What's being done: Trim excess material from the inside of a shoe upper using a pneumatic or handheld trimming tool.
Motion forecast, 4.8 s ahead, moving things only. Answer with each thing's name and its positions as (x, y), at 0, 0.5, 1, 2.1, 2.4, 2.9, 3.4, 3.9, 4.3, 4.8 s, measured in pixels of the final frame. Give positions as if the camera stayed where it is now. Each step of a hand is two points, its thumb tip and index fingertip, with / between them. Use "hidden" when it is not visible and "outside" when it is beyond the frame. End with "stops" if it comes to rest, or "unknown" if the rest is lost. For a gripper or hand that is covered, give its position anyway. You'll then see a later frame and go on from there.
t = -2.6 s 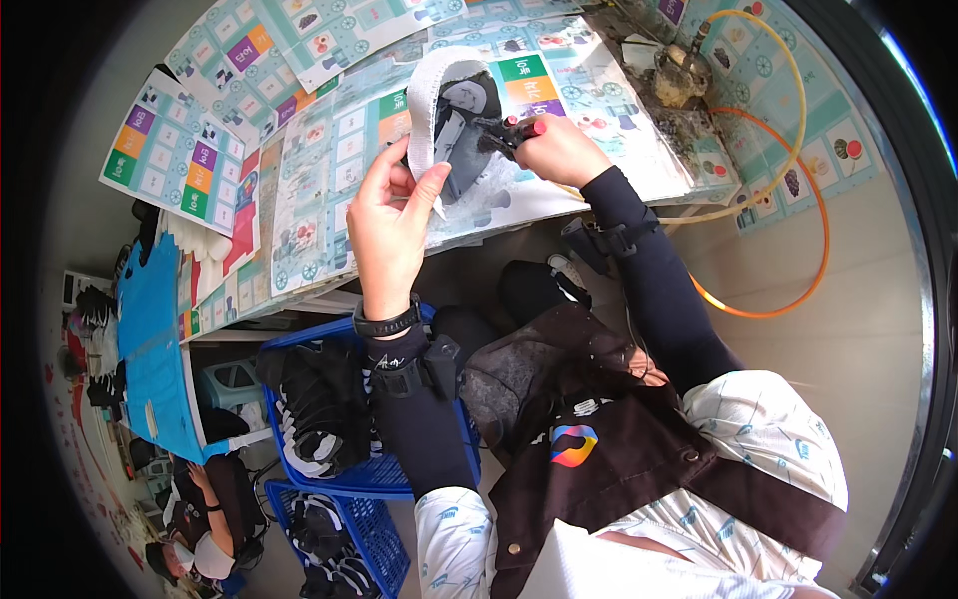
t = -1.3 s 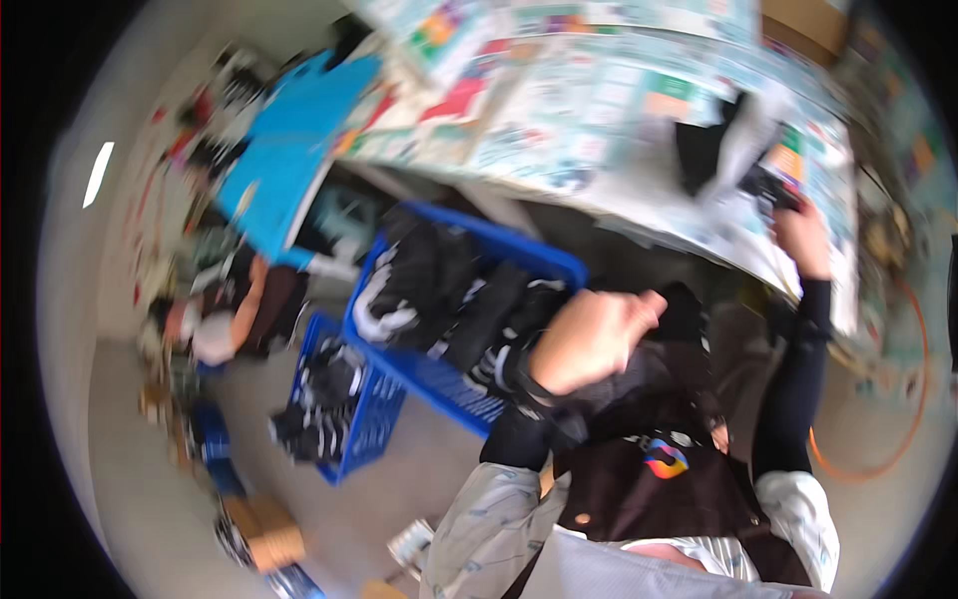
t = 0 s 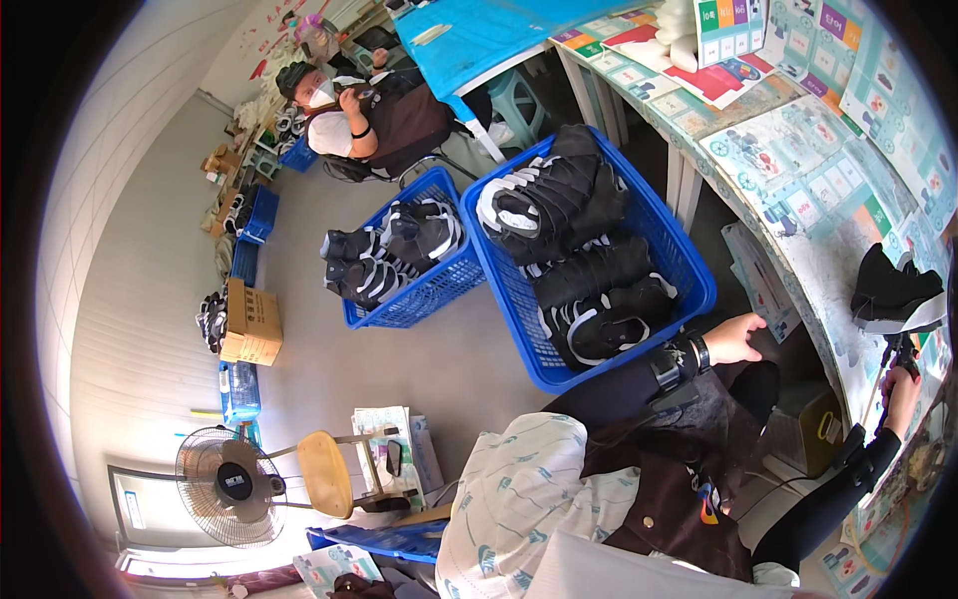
black and red pneumatic gun with hoses: (901, 356) (903, 367) (906, 361) (897, 358) (896, 355) (897, 354) (885, 334) (896, 354) (895, 357) (888, 353)
left hand: (758, 353)/(765, 327) (736, 367)/(735, 344) (749, 361)/(750, 340) (765, 351)/(760, 339) (716, 366)/(726, 341) (713, 368)/(726, 344) (714, 369)/(726, 342) (717, 373)/(730, 344) (734, 286)/(713, 238) (494, 546)/(497, 505)
right hand: (898, 372)/(895, 378) (899, 378)/(896, 385) (901, 376)/(898, 381) (894, 379)/(888, 380) (895, 371)/(888, 374) (885, 369)/(881, 371) (885, 359)/(886, 356) stops

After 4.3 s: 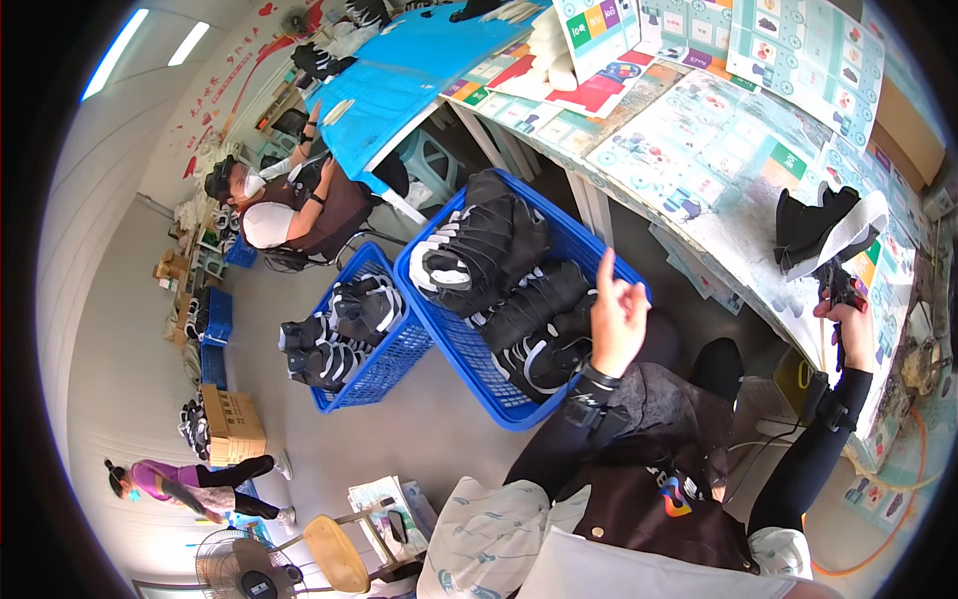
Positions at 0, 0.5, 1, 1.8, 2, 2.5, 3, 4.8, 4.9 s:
black shoe upper with white edging: (825, 231) (825, 231) (825, 231) (839, 251) stops
black and red pneumatic gun with hoses: (840, 286) (831, 286) (842, 286) (841, 288) (837, 290) (827, 283) (819, 268) (834, 289) (833, 289)
left hand: (642, 286)/(608, 248) (403, 562)/(367, 522) (863, 217)/(846, 128) (876, 243)/(861, 191) (871, 247)/(858, 195) (865, 246)/(855, 194) (864, 243)/(852, 190) (873, 252)/(857, 196) (872, 254)/(853, 208)
right hand: (837, 313)/(831, 294) (836, 315)/(830, 296) (842, 314)/(833, 296) (834, 318)/(833, 332) (827, 317)/(828, 332) (821, 308)/(822, 316) (816, 295)/(816, 303) (830, 316)/(832, 317) (829, 314)/(831, 317)

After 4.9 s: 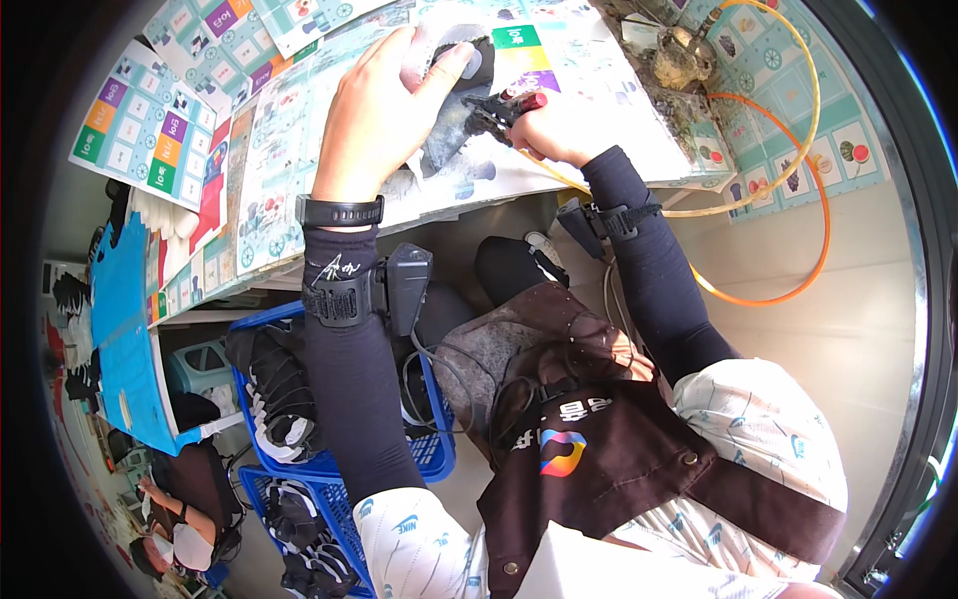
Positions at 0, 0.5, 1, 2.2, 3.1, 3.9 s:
black shoe upper with white edging: (451, 93) (439, 90) (431, 90) (441, 82) stops
black and red pneumatic gun with hoses: (501, 115) (493, 126) (490, 125) (490, 87) (514, 87) (533, 86)
left hand: (471, 52)/(420, 42) (462, 56)/(406, 14) (390, 123)/(356, 84) (422, 131)/(409, 111) (423, 132)/(421, 125) (428, 133)/(426, 124)
right hand: (520, 138)/(528, 134) (513, 146)/(536, 158) (514, 151)/(535, 159) (509, 89)/(498, 92) (530, 91)/(519, 90) (534, 91)/(530, 87)

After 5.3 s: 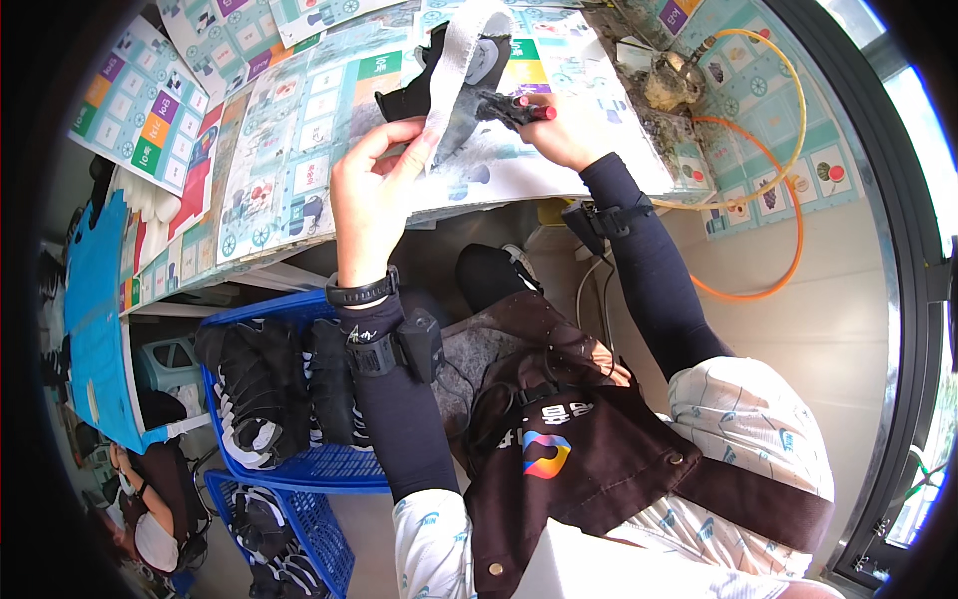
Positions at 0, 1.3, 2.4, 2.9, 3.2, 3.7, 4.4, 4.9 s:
black and red pneumatic gun with hoses: (513, 111) (511, 118) (506, 123) (500, 128) (487, 137) (485, 134) (495, 105) (512, 102)
left hand: (431, 136)/(429, 127) (428, 138)/(426, 128) (436, 148)/(427, 131) (376, 218)/(373, 209) (401, 260)/(398, 254) (361, 178)/(360, 167) (419, 100)/(401, 70) (444, 120)/(406, 98)
right hand: (518, 110)/(515, 101) (519, 118)/(520, 124) (524, 133)/(526, 130) (519, 147)/(531, 149) (512, 158)/(528, 161) (509, 159)/(517, 163) (498, 116)/(502, 119) (516, 115)/(514, 114)

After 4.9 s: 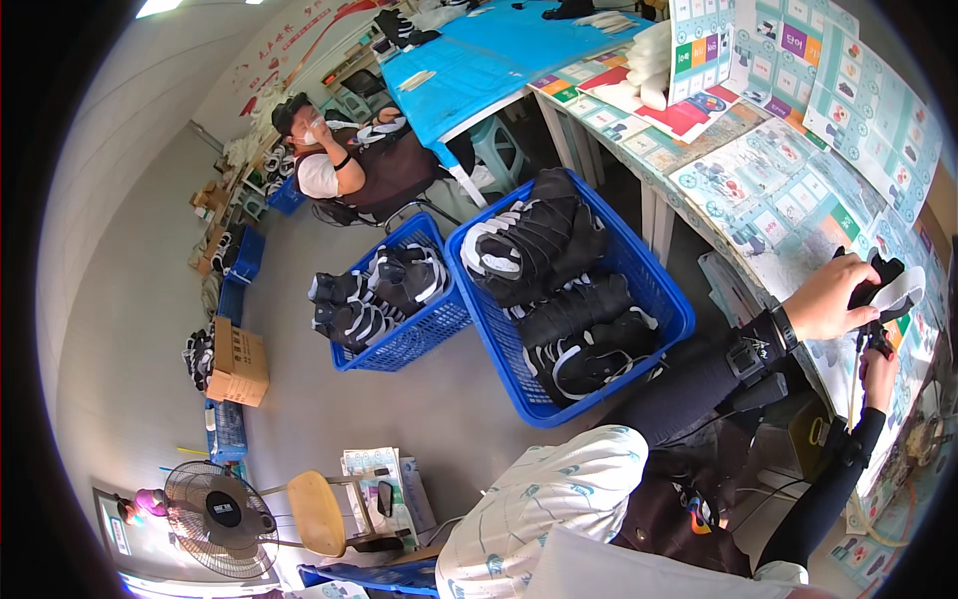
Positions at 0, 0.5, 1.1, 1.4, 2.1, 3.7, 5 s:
black shoe upper with white edging: (883, 288) (881, 286) (874, 283) (874, 282) (874, 286) (855, 271) (883, 294)
black and red pneumatic gun with hoses: (874, 340) (876, 339) (880, 340) (884, 341) (885, 346) (861, 319) (876, 351)
left hand: (870, 313)/(869, 279) (861, 313)/(862, 279) (845, 316)/(844, 285) (838, 316)/(837, 286) (833, 318)/(833, 293) (804, 309)/(814, 287) (849, 316)/(846, 307)
right hand: (868, 350)/(867, 348) (874, 355)/(872, 355) (877, 352)/(876, 353) (880, 351)/(879, 353) (882, 356)/(879, 361) (867, 334)/(869, 328) (874, 366)/(873, 364)

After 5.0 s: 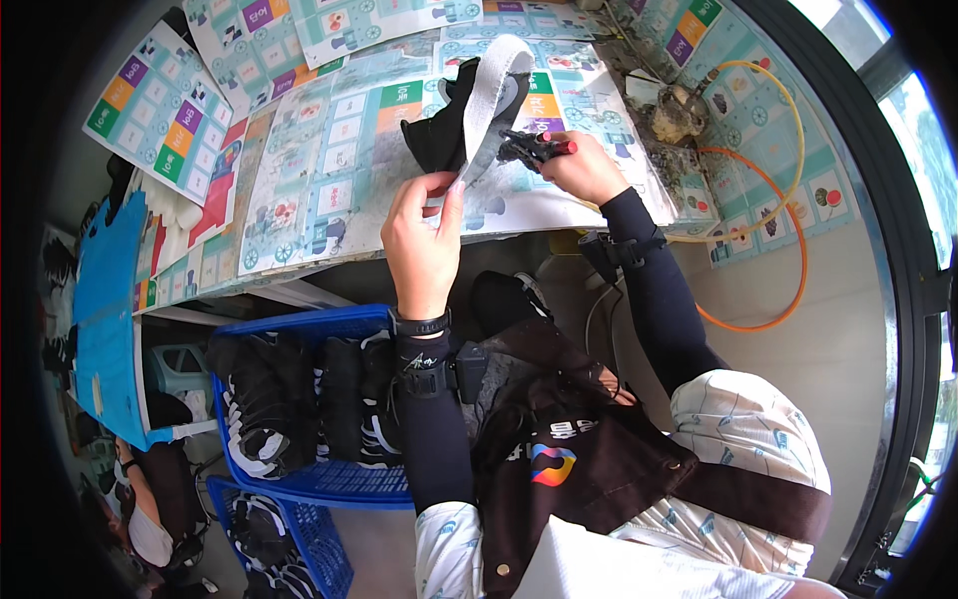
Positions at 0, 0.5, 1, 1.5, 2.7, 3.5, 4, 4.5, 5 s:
black shoe upper with white edging: (472, 115) (472, 116) (468, 115) (471, 113) (476, 115) (412, 129) (370, 96) (457, 89) (532, 127)
black and red pneumatic gun with hoses: (533, 148) (535, 149) (522, 159) (531, 147) (526, 159) (462, 154) (428, 127) (451, 130) (476, 135)
left hand: (458, 181)/(448, 177) (457, 182)/(450, 184) (454, 183)/(445, 182) (455, 178)/(446, 178) (454, 186)/(445, 185) (384, 206)/(353, 186) (231, 133)/(202, 120) (265, 114)/(210, 88) (335, 310)/(263, 271)
right hand: (546, 160)/(544, 158) (545, 165)/(548, 165) (539, 175)/(543, 175) (545, 155)/(534, 143) (540, 173)/(530, 153) (482, 171)/(484, 177) (440, 139)/(439, 143) (474, 125)/(466, 128) (480, 151)/(481, 156)

